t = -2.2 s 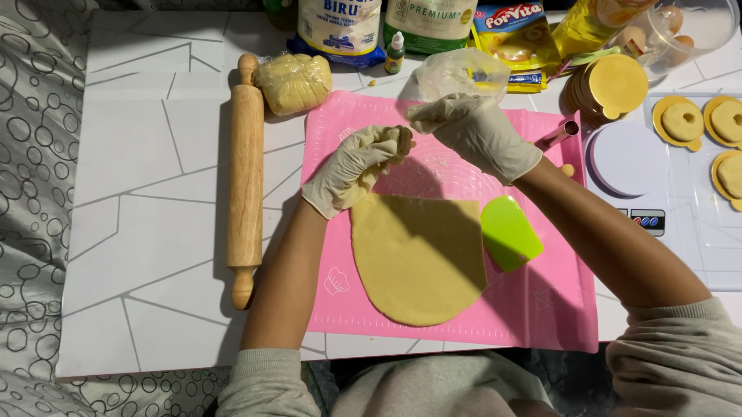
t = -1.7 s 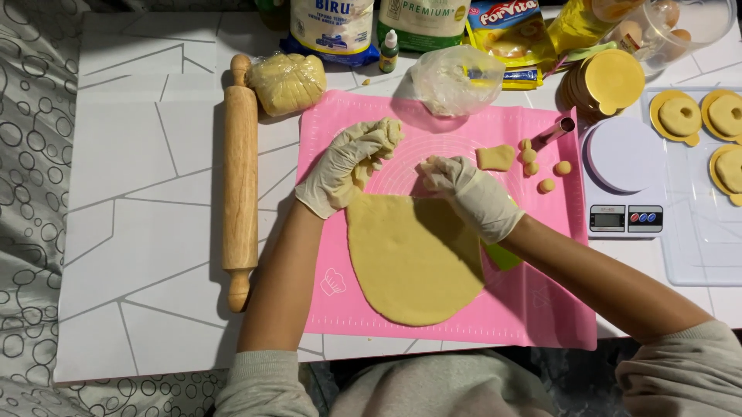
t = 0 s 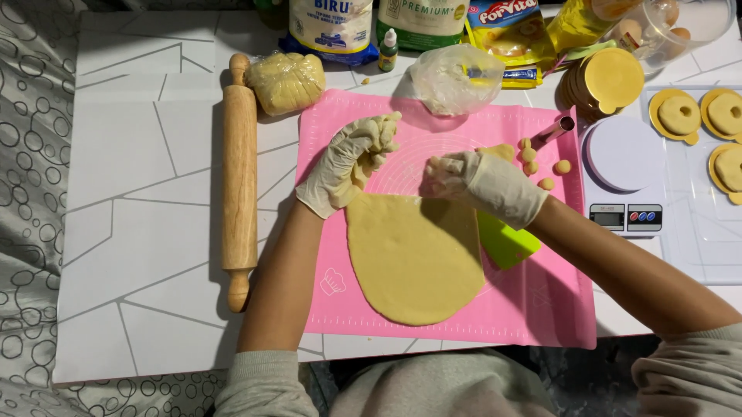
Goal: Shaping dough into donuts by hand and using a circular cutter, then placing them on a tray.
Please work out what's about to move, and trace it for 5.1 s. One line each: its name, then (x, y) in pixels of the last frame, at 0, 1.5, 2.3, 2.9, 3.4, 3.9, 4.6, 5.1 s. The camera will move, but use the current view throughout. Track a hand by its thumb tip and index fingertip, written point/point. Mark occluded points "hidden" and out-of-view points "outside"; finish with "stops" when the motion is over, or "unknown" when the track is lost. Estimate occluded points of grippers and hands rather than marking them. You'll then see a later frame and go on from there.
small lump of dough scraps: (385, 129) (402, 144) (386, 144) (391, 144) (386, 131) (393, 140) (390, 132) (392, 132)
left hand: (380, 127)/(380, 130) (409, 158)/(407, 136) (411, 155)/(408, 146) (397, 144)/(398, 144) (391, 141)/(388, 129) (408, 153)/(405, 133) (392, 142)/(393, 127) (391, 135)/(391, 126)
right hand: (459, 159)/(432, 158) (423, 174)/(419, 171) (399, 159)/(386, 146) (404, 152)/(397, 141) (422, 195)/(410, 191) (407, 130)/(409, 128) (411, 150)/(405, 142) (427, 196)/(425, 192)

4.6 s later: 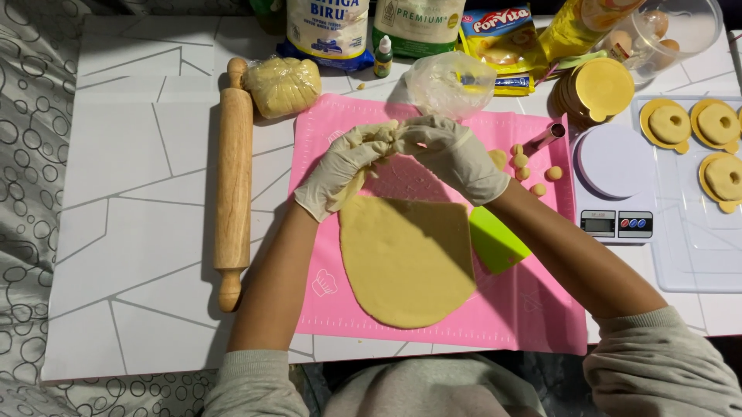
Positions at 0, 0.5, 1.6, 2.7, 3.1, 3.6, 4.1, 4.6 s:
right hand: (406, 155)/(400, 147) (421, 200)/(419, 197) (408, 146)/(402, 135) (407, 203)/(400, 192) (420, 196)/(411, 188) (408, 143)/(406, 135) (413, 141)/(407, 141) (436, 197)/(428, 173)

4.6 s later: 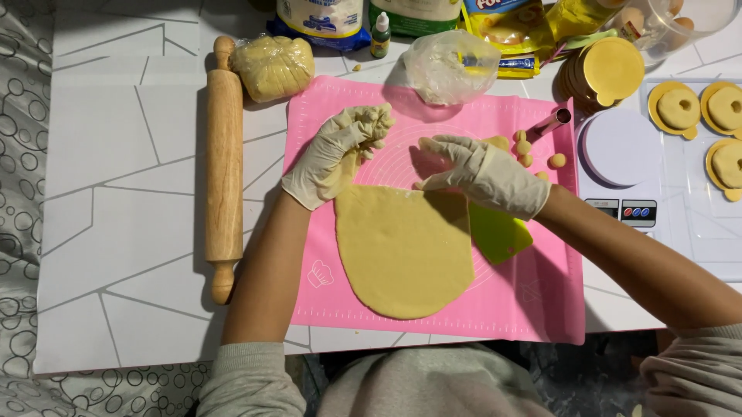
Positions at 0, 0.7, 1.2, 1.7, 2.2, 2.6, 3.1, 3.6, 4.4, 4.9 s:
small lump of dough scraps: (377, 119) (380, 121) (387, 128) (385, 130) (380, 120) (387, 125) stops
left hand: (373, 124)/(374, 115) (376, 124)/(377, 116) (392, 138)/(391, 123) (390, 138)/(391, 122) (385, 136)/(382, 115) (392, 145)/(388, 121) (403, 141)/(397, 119) (389, 142)/(388, 121) (391, 148)/(389, 127) (395, 149)/(390, 125)
right hand: (434, 186)/(426, 160) (437, 201)/(429, 187) (420, 111)/(415, 111) (422, 112)/(409, 118) (414, 172)/(403, 160) (433, 138)/(426, 141) (416, 107)/(421, 114) (431, 158)/(427, 165) (434, 140)/(432, 147) (422, 122)/(427, 124)

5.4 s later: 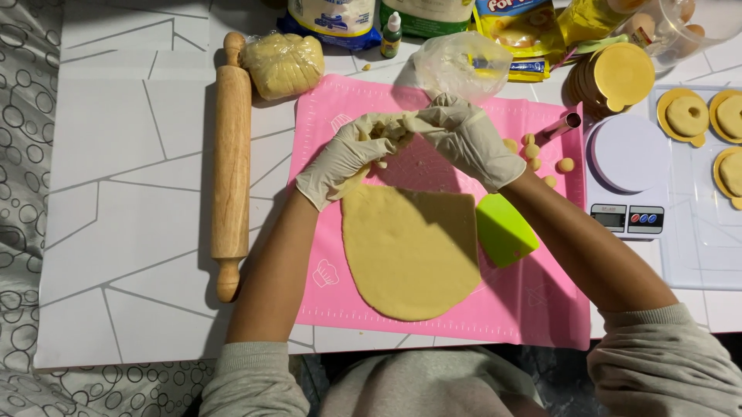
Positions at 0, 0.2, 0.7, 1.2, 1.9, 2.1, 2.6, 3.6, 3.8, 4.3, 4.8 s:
small lump of dough scraps: (395, 129) (392, 141) (400, 132) (400, 127) (452, 137) (464, 132) (461, 140) (464, 148) (474, 150) (482, 145) (454, 141)
left hand: (409, 146)/(407, 126) (402, 137)/(402, 135) (392, 133)/(404, 141) (412, 136)/(405, 131) (388, 120)/(381, 142) (390, 118)/(381, 144) (389, 115)/(383, 144) stops
right hand: (424, 122)/(423, 115) (417, 142)/(394, 121) (400, 122)/(407, 124) (412, 136)/(413, 115) (453, 105)/(446, 131) (469, 104)/(453, 129) (459, 108)/(444, 130) (464, 112)/(444, 139) (466, 108)/(453, 150) (501, 100)/(470, 141) (474, 108)/(435, 109)

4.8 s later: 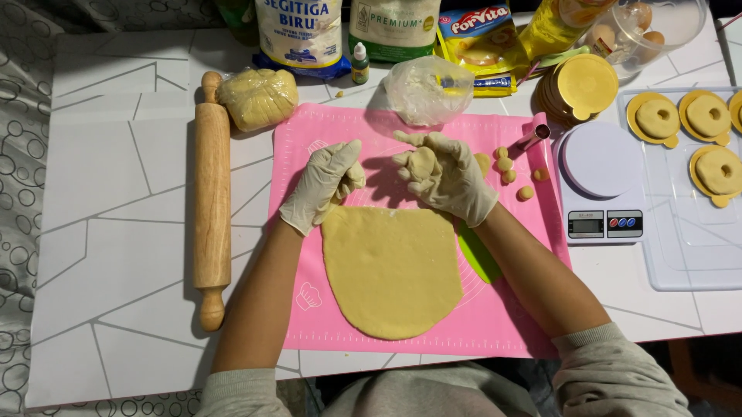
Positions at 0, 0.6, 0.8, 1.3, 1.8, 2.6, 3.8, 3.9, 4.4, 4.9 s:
small lump of dough scraps: (422, 163) (440, 173) (448, 169) (443, 170) (443, 168) (442, 177) (433, 171) (436, 173) (436, 163) (445, 172)
right hand: (438, 131)/(401, 134) (445, 129)/(431, 164) (450, 124)/(442, 170) (439, 132)/(435, 168) (445, 123)/(435, 164) (433, 130)/(407, 149) (419, 142)/(401, 133) (416, 144)/(401, 136) (437, 129)/(413, 139) (444, 122)/(444, 174)

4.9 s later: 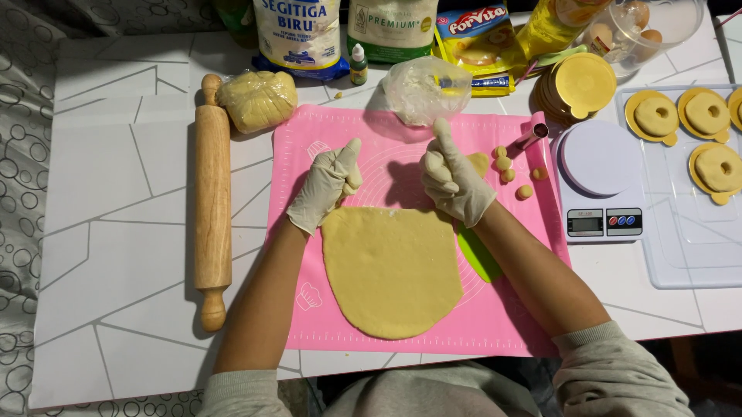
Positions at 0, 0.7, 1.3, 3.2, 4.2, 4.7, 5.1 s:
small lump of dough scraps: (443, 171) (436, 161) (442, 168) (424, 195) (386, 185) stops
left hand: (360, 141)/(355, 182) (359, 141)/(356, 182) (359, 144)/(368, 164) (389, 154)/(406, 113) (372, 142)/(397, 130) (371, 145)/(409, 132) (368, 143)/(415, 133)
right hand: (442, 122)/(441, 173) (442, 129)/(415, 147) (447, 122)/(440, 172) (435, 124)/(409, 94) (450, 151)/(419, 114) (416, 216)/(404, 177) (410, 203)/(395, 201)

